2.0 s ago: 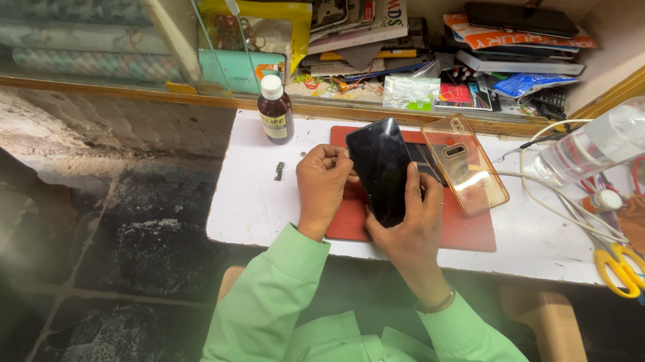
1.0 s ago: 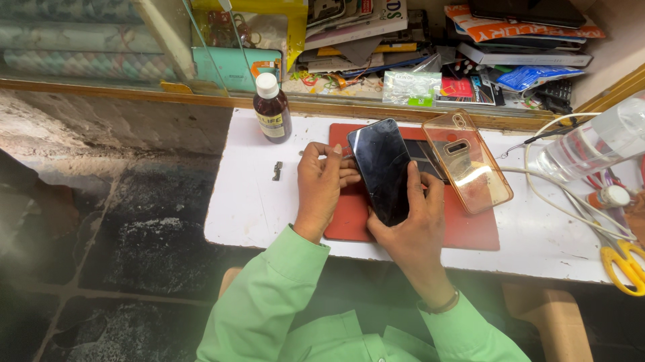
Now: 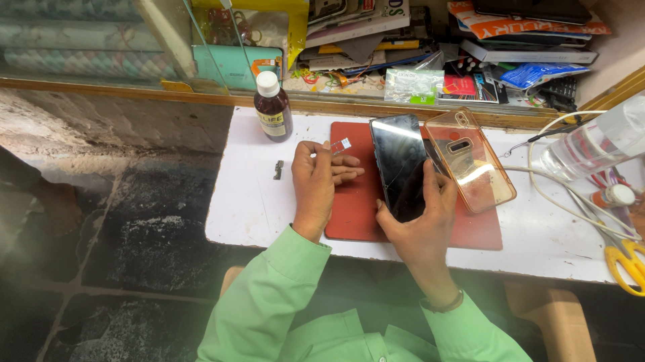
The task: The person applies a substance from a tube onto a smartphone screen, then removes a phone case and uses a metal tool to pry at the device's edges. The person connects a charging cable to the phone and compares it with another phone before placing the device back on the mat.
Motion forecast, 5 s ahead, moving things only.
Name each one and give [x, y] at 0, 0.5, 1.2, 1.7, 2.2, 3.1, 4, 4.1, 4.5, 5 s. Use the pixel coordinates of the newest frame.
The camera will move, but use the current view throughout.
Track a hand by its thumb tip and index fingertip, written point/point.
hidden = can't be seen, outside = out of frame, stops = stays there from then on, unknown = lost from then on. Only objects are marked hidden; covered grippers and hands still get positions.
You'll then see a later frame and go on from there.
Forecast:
blue-grey smartphone with cracked screen: [402, 167] [390, 170] [388, 172] [410, 172] stops
SIM card tray: [340, 147] [347, 147] [347, 150] [356, 156] [369, 165] [374, 169] [384, 164] [384, 163] [372, 149] [367, 150]
left hand: [325, 141]/[328, 149] [332, 142]/[334, 152] [332, 144]/[334, 154] [341, 150]/[343, 159] [358, 155]/[354, 166] [363, 158]/[358, 168] [378, 172]/[375, 158] [377, 172]/[375, 158] [365, 160]/[360, 147] [360, 160]/[354, 147]
right hand: [381, 204]/[428, 161] [379, 208]/[419, 163] [378, 209]/[419, 164] [389, 203]/[433, 173] [384, 167]/[385, 152] [391, 167]/[388, 153] [405, 160]/[400, 154] [406, 159]/[401, 152] [395, 200]/[429, 171] [408, 199]/[426, 168]

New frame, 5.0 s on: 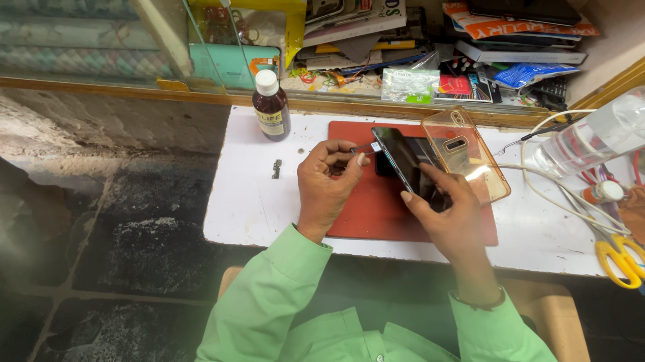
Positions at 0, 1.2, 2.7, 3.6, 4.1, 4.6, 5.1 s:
blue-grey smartphone with cracked screen: [408, 169] [407, 172] [387, 184] [357, 171] [353, 171] [344, 171] [362, 178]
clear amber phone case: [465, 157] [465, 157] [465, 157] [458, 148] [393, 68] [376, 74] [376, 74]
white charging cable: [546, 177] [546, 177] [546, 177] [546, 177] [546, 177] [546, 177] [568, 196]
left hand: [360, 159]/[354, 146] [359, 159]/[354, 149] [358, 177]/[363, 130] [342, 148]/[363, 146] [342, 150]/[360, 146] [340, 150]/[359, 147] [346, 153]/[369, 152]
right hand: [406, 198]/[424, 167] [407, 205]/[422, 170] [400, 229]/[402, 182] [442, 179]/[468, 145] [406, 104]/[399, 78] [423, 81]/[420, 68] [478, 175]/[475, 160]

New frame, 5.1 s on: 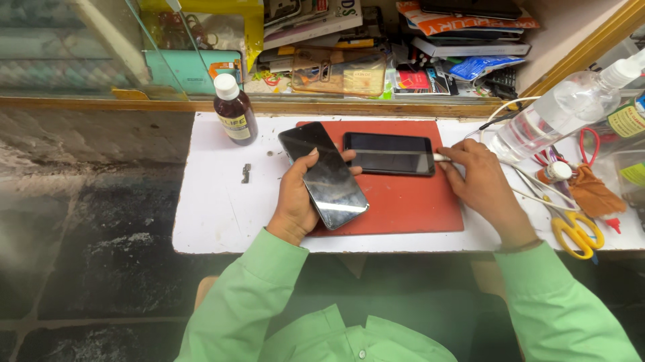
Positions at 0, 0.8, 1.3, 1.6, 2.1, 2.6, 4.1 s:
blue-grey smartphone with cracked screen: [324, 175] [384, 161] [385, 164] [383, 164] [383, 163] [358, 142] [338, 141]
black smartphone: [389, 154] [412, 159] [410, 163] [408, 163] [415, 163] [406, 165] [406, 165]
white charging cable: [522, 179] [525, 178] [524, 180] [522, 180] [554, 201] [544, 215] [455, 212]
left hand: [314, 152]/[338, 150] [374, 144]/[392, 140] [376, 147]/[394, 141] [376, 147]/[393, 142] [357, 139]/[389, 145] [311, 127]/[370, 125] [292, 125]/[338, 120]
right hand: [444, 165]/[440, 152] [443, 175]/[445, 172] [446, 176]/[448, 172] [448, 177]/[449, 173] [479, 166]/[481, 164] [465, 174]/[460, 169] [374, 174]/[379, 160]

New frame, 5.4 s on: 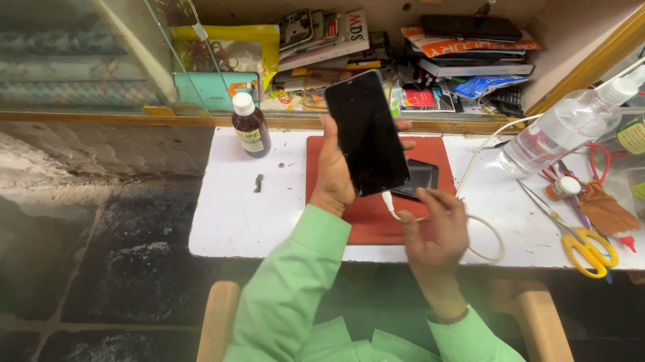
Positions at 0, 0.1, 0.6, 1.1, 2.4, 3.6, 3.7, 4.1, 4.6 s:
blue-grey smartphone with cracked screen: [367, 133] [377, 130] [377, 129] [376, 129] [370, 127] [346, 138] stops
white charging cable: [478, 219] [485, 222] [456, 216] stops
left hand: [320, 114]/[388, 105] [330, 105]/[401, 104] [336, 102]/[400, 107] [335, 102]/[399, 107] [330, 107]/[365, 99] [300, 104]/[375, 94] [300, 105]/[376, 96] [299, 105]/[382, 94] [297, 105]/[382, 94]
right hand: [400, 209]/[420, 190] [417, 210]/[434, 192] [427, 207]/[436, 192] [426, 208]/[435, 194] [411, 202]/[421, 184] [352, 197]/[357, 173] stops

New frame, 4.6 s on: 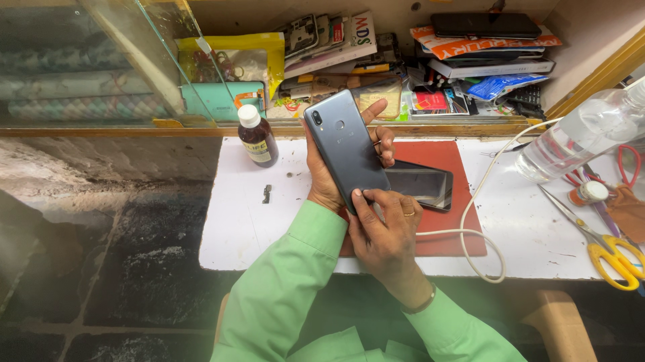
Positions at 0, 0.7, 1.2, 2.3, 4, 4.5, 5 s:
left hand: [294, 120]/[383, 104] [296, 120]/[383, 105] [296, 120]/[383, 105] [298, 120]/[382, 106] [294, 120]/[373, 109] stops

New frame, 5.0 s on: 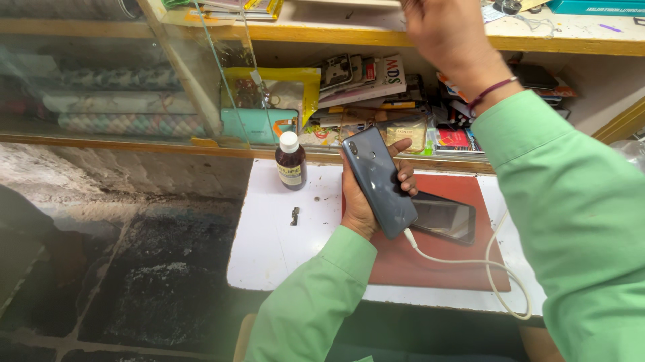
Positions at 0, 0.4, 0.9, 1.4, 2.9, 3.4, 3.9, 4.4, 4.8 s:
blue-grey smartphone with cracked screen: [380, 182] [382, 183] [381, 182] [378, 183] [386, 185] [399, 186] [421, 171] [419, 169] [417, 167]
white charging cable: [488, 262] [488, 262] [488, 262] [488, 262] [488, 262] [508, 258] [561, 290] [568, 291] [564, 288]
dark blue smartphone: hidden [348, 7] [343, 13] [377, 26] stops
thin metal pry tool: hidden [381, 14] [380, 23] [476, 111] hidden hidden hidden hidden hidden
left hand: [337, 149]/[408, 143] [336, 149]/[410, 143] [336, 149]/[409, 143] [331, 151]/[411, 141] [338, 153]/[403, 148] [358, 155]/[393, 160] [411, 173]/[407, 155] stops
right hand: [404, 5]/[403, 4] [394, 15]/[386, 7] [388, 23]/[376, 10] [496, 135]/[490, 124] [401, 257]/[419, 229] [437, 228]/[439, 211] [472, 200]/[463, 193] stops

